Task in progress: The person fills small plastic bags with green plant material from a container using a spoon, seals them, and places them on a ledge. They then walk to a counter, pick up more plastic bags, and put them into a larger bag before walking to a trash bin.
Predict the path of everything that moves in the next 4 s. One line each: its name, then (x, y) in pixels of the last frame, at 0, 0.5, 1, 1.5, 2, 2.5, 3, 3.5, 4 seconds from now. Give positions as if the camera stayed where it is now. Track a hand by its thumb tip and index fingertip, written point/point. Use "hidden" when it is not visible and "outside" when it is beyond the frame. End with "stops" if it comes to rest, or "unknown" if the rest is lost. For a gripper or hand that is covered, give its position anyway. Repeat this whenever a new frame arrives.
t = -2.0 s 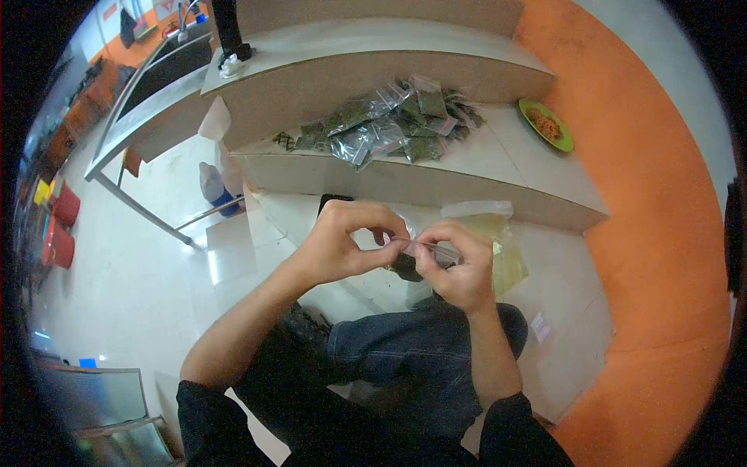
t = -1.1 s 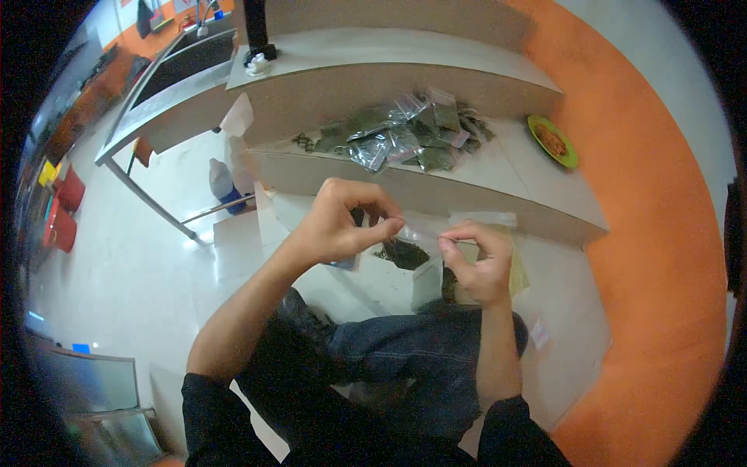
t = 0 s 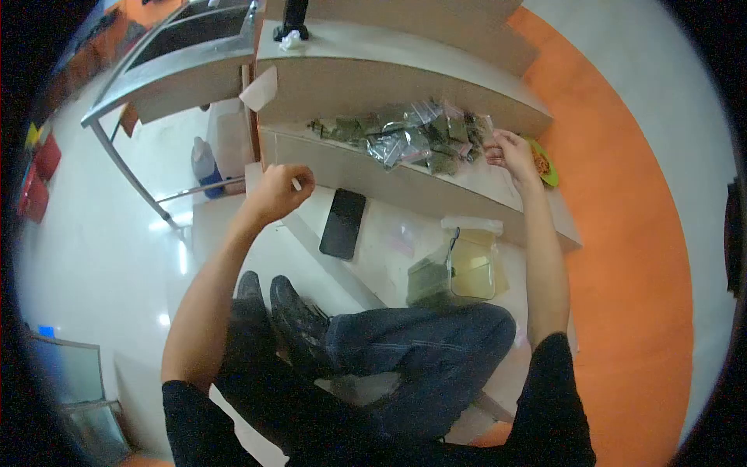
small clear zip bag for herbs: hidden hidden hidden (372, 226) (400, 207) (402, 207) (404, 205) (397, 194) (395, 199)
left hand: (310, 187)/(308, 184) (327, 202)/(326, 198) (331, 212)/(330, 207) (375, 228)/(370, 215) (385, 223)/(385, 208) (384, 220)/(385, 209) (384, 215)/(386, 202) (385, 210)/(383, 204) (384, 213)/(382, 211)
right hand: (495, 133)/(491, 134) (392, 242)/(394, 242) (399, 234)/(399, 235) (372, 216)/(380, 228) (389, 208)/(394, 217) (387, 208)/(389, 217) (396, 205)/(399, 214) (402, 207)/(398, 206) (396, 208)/(395, 210)

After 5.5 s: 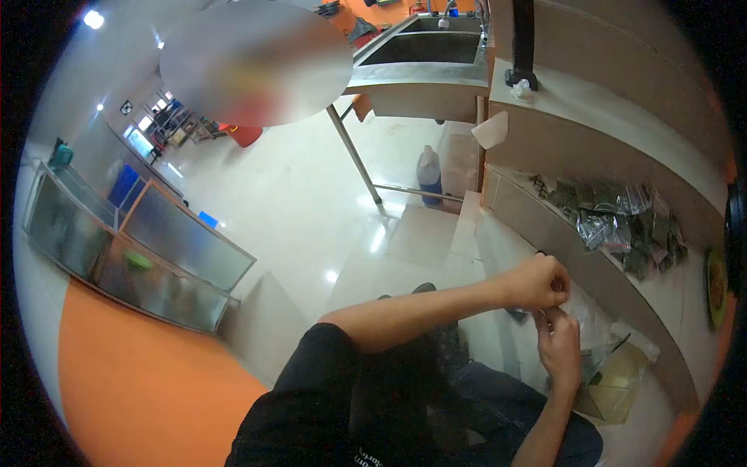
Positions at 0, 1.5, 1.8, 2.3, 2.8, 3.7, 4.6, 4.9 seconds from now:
small clear zip bag for herbs: (552, 308) (606, 338) (606, 351) (604, 381) (597, 384) (601, 376) (603, 363) (608, 342)
long black spoon: (607, 362) (606, 385) (610, 392) (598, 415) (598, 411) (581, 399) (597, 399) (608, 399)
clear square container of green herbs: (601, 383) (601, 383) (601, 383) (593, 394) (588, 388) stops
left hand: (561, 298)/(562, 291) (608, 358)/(608, 339) (606, 363)/(616, 345) (609, 374)/(617, 370) (595, 381)/(604, 377) (605, 374)/(617, 369) (601, 378)/(626, 356) (604, 365)/(629, 332)
right hand: (538, 313)/(544, 309) (617, 381)/(619, 380) (612, 410)/(618, 402) (598, 448)/(606, 441) (596, 445)/(604, 439) (579, 428)/(585, 422) (619, 388)/(608, 401) (651, 392)/(637, 400)

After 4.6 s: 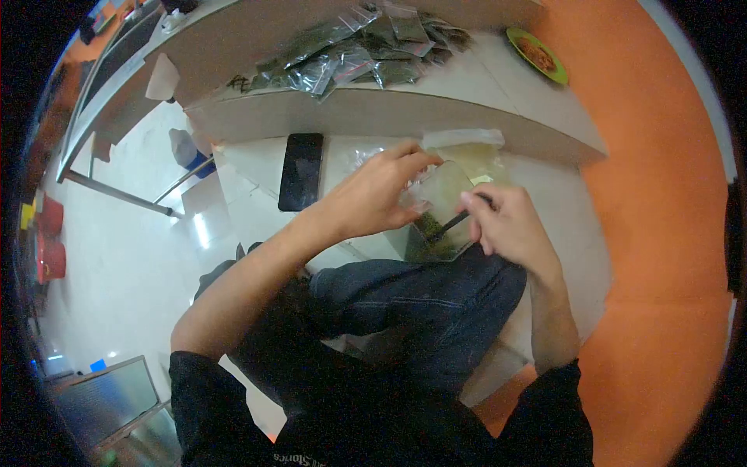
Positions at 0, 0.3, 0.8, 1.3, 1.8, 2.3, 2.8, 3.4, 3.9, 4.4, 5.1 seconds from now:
small clear zip bag for herbs: (414, 187) (395, 163) (399, 173) (425, 188) (438, 203) (446, 202) (444, 180) (410, 166) (374, 163) (347, 148) (344, 181)
long black spoon: (453, 222) (470, 210) (492, 208) (503, 206) (499, 195) (518, 206) (527, 206) (470, 229) (475, 235) (481, 241) (481, 241)
left hand: (428, 201)/(440, 160) (414, 188)/(416, 134) (414, 192)/(426, 156) (428, 200)/(436, 168) (432, 209)/(458, 172) (461, 215)/(470, 180) (463, 207)/(468, 153) (414, 109)/(429, 86) (332, 66)/(389, 51) (337, 189)/(336, 155) (341, 160)/(342, 149)
right hand: (463, 196)/(465, 217) (519, 173)/(507, 190) (556, 190)/(542, 201) (566, 195)/(554, 204) (567, 185)/(551, 192) (557, 211)/(546, 215) (601, 228)/(585, 230) (500, 227)/(508, 214) (371, 187)/(372, 168) (355, 143)/(356, 132) (375, 157)/(373, 151)

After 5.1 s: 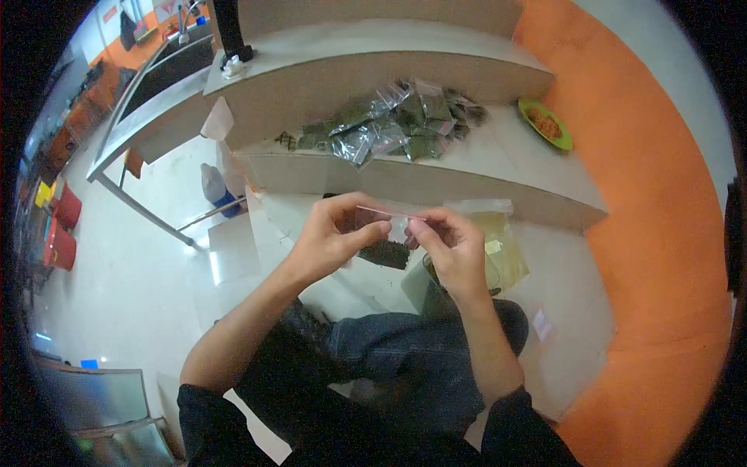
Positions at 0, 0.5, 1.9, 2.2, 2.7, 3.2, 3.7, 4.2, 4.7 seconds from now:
small clear zip bag for herbs: (386, 242) (379, 249) (401, 254) (408, 255) (400, 258) (393, 248) (390, 177) (459, 115) (461, 115)
left hand: (386, 226)/(385, 217) (388, 246)/(383, 241) (385, 246)/(383, 240) (393, 243)/(392, 236) (392, 249)/(391, 242) (372, 224)/(371, 219) (352, 174)/(356, 171) (370, 230)/(370, 221) (386, 238)/(384, 238)
right hand: (412, 225)/(409, 221) (403, 245)/(406, 244) (409, 250)/(411, 241) (415, 245)/(418, 240) (408, 246)/(409, 239) (431, 233)/(435, 227) (414, 144)/(417, 146) (488, 108)/(490, 108) (483, 150)/(478, 146)

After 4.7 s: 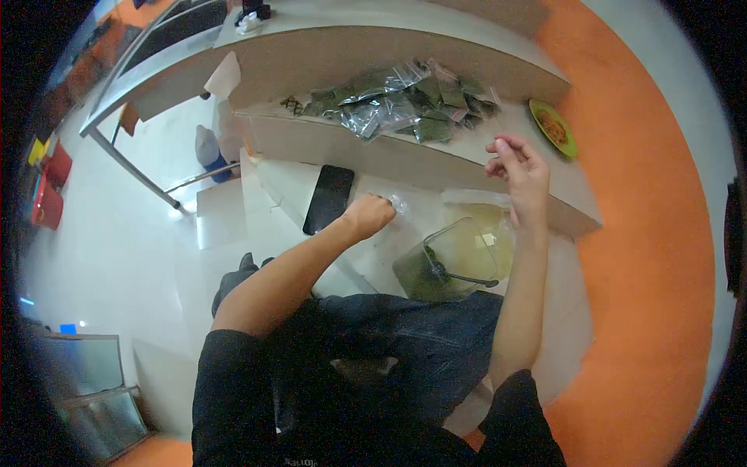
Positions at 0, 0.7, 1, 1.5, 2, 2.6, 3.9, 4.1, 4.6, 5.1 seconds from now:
small clear zip bag for herbs: (397, 207) (377, 216) (364, 216) (373, 217) (381, 217) (383, 216) (375, 246) (377, 242) (410, 227) (422, 229)
long black spoon: (460, 277) (460, 277) (460, 277) (460, 277) (460, 277) (460, 277) (460, 277) (460, 277) (471, 269) (467, 247)
left hand: (383, 218)/(381, 217) (373, 211)/(368, 214) (359, 226)/(354, 231) (366, 220)/(362, 219) (363, 229)/(353, 218) (373, 247)/(378, 227) (371, 251)/(383, 222) (377, 251)/(383, 228) (422, 236)/(420, 214) (441, 250)/(431, 227)
right hand: (500, 141)/(495, 136) (379, 230)/(383, 211) (374, 235)/(375, 220) (376, 232)/(378, 212) (388, 236)/(397, 240) (397, 233)/(406, 233) (353, 275)/(360, 230) (361, 278)/(372, 238) (481, 283)/(487, 266) (481, 249)/(486, 252)

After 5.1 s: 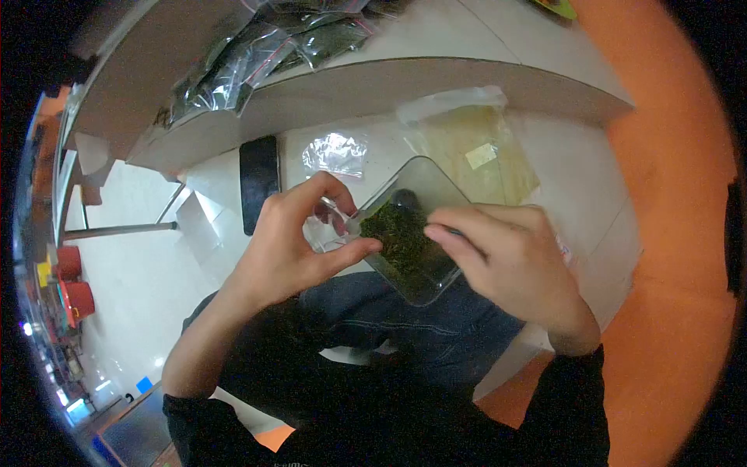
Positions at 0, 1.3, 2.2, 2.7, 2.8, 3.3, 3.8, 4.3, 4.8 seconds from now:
small clear zip bag for herbs: (330, 225) (288, 256) (336, 250) (375, 251) (387, 251) (412, 253) (396, 262) (373, 251) (279, 275)
long black spoon: (425, 219) (486, 212) (509, 224) (506, 228) (499, 230) (511, 303) (539, 427) (605, 355) (360, 343)
left hand: (374, 246)/(346, 212) (303, 266)/(310, 211) (345, 257)/(361, 208) (374, 246)/(394, 201) (380, 248)/(403, 203) (423, 249)/(435, 211) (432, 290)/(440, 220) (402, 265)/(413, 184) (254, 251)/(298, 119)
right hand: (436, 238)/(452, 234) (581, 187)/(556, 196) (589, 206)/(567, 214) (603, 208)/(580, 215) (599, 209)/(576, 216) (593, 272)/(569, 274) (628, 369)/(616, 356) (681, 328)/(659, 321) (520, 284)/(539, 257)

